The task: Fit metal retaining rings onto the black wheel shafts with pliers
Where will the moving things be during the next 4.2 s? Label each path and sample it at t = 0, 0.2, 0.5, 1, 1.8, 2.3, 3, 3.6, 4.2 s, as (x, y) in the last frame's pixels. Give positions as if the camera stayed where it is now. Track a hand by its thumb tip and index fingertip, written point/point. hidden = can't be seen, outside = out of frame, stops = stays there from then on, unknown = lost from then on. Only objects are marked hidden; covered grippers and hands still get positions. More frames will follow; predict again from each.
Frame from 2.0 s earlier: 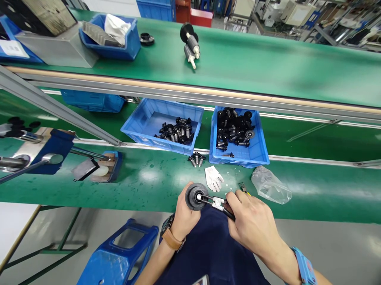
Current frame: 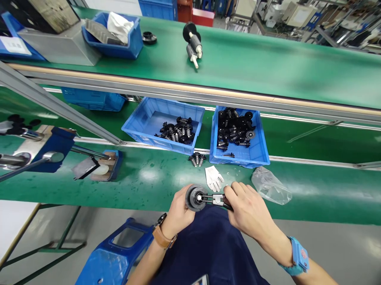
black wheel shaft with grey face: (196, 198) (193, 195) (192, 194) (198, 195) (197, 194) (204, 194) (232, 207) (232, 201) (224, 195)
black-handled pliers: (219, 200) (216, 203) (212, 205) (216, 204) (216, 206) (236, 199) (254, 191) (259, 192) (252, 190)
yellow-and-black pliers: (245, 191) (245, 191) (245, 191) (245, 191) (245, 191) (245, 191) (245, 191) (252, 196) (248, 193)
left hand: (196, 199)/(204, 197) (193, 195)/(198, 191) (195, 194)/(197, 189) (205, 198)/(207, 195) (201, 196)/(203, 189) (210, 198)/(209, 192) (242, 209)/(238, 207) (243, 205)/(239, 200) (236, 202)/(233, 198)
right hand: (232, 200)/(228, 201) (228, 204)/(225, 206) (224, 209)/(221, 210) (228, 209)/(227, 210) (227, 211)/(226, 211) (233, 200)/(233, 197) (244, 197)/(250, 193) (249, 194)/(245, 196) (246, 192)/(250, 191)

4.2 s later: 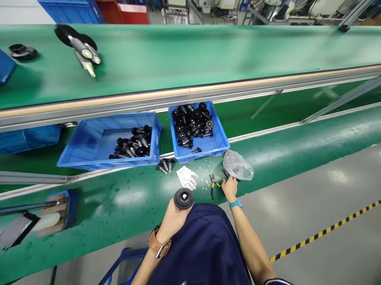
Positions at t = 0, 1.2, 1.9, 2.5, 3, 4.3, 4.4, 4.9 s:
black wheel shaft with grey face: (184, 199) (178, 201) (181, 206) (181, 211) (183, 213) (180, 206) stops
black-handled pliers: (227, 176) (201, 201) (203, 208) (204, 214) (205, 214) (228, 182) stops
yellow-and-black pliers: (214, 184) (214, 184) (214, 184) (214, 184) (214, 184) (209, 197) (205, 203) (203, 206)
left hand: (196, 201)/(195, 198) (184, 201)/(186, 195) (185, 207)/(188, 200) (184, 213)/(188, 207) (187, 213)/(189, 207) (187, 205)/(188, 200) (186, 206)/(187, 200) (184, 207)/(186, 200)
right hand: (222, 179)/(225, 177) (205, 207)/(203, 198) (208, 214)/(205, 202) (214, 214)/(208, 208) (214, 214)/(207, 207) (213, 202)/(207, 192) (212, 208)/(205, 198) (211, 210)/(205, 201)

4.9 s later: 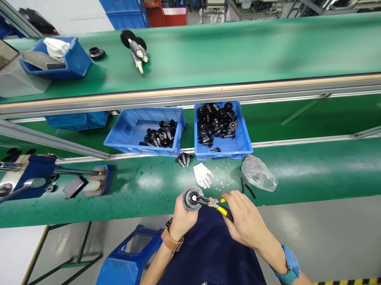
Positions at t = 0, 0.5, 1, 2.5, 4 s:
black wheel shaft with grey face: (193, 198) (193, 197) (192, 197) (212, 188) (188, 182)
yellow-and-black pliers: (218, 204) (217, 202) (217, 202) (236, 191) (230, 179)
left hand: (198, 200)/(201, 194) (199, 199)/(201, 192) (196, 198)/(199, 192) (211, 178)/(214, 181) (200, 179)/(196, 179)
right hand: (225, 210)/(220, 199) (226, 209)/(221, 198) (229, 206)/(221, 195) (228, 192)/(230, 195) (227, 182)/(231, 183)

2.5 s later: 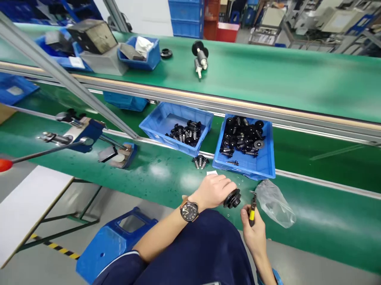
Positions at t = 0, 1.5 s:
black wheel shaft with grey face: (232, 198) (207, 183)
yellow-and-black pliers: (252, 211) (241, 196)
left hand: (234, 188)/(234, 192) (219, 185)/(214, 184)
right hand: (243, 208)/(243, 212) (238, 198)/(241, 201)

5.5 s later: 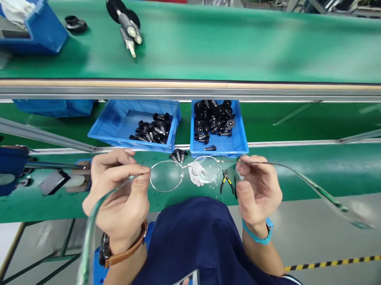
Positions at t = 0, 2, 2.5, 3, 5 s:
yellow-and-black pliers: (226, 180) (226, 180) (226, 180) (226, 180) (282, 181)

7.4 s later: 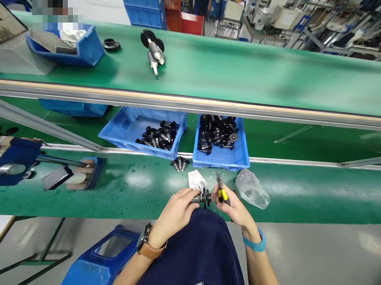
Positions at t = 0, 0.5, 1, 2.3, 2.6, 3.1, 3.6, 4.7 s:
black wheel shaft: (204, 198) (187, 186) (189, 189) (199, 205) (199, 210) (198, 210) (196, 211) (187, 192)
yellow-and-black pliers: (222, 192) (217, 194) (216, 199) (213, 222) (226, 210) (221, 215) (219, 218) (222, 195)
left hand: (196, 201)/(203, 193) (191, 191)/(190, 189) (193, 193)/(192, 193) (206, 211)/(200, 210) (214, 216)/(202, 220) (213, 216)/(203, 224) (210, 222)/(203, 225) (201, 195)/(191, 206)
right hand: (216, 203)/(213, 194) (214, 197)/(217, 195) (213, 202)/(216, 200) (213, 222)/(215, 220) (219, 208)/(215, 208) (208, 219)/(208, 206) (203, 226)/(205, 213) (220, 195)/(225, 195)

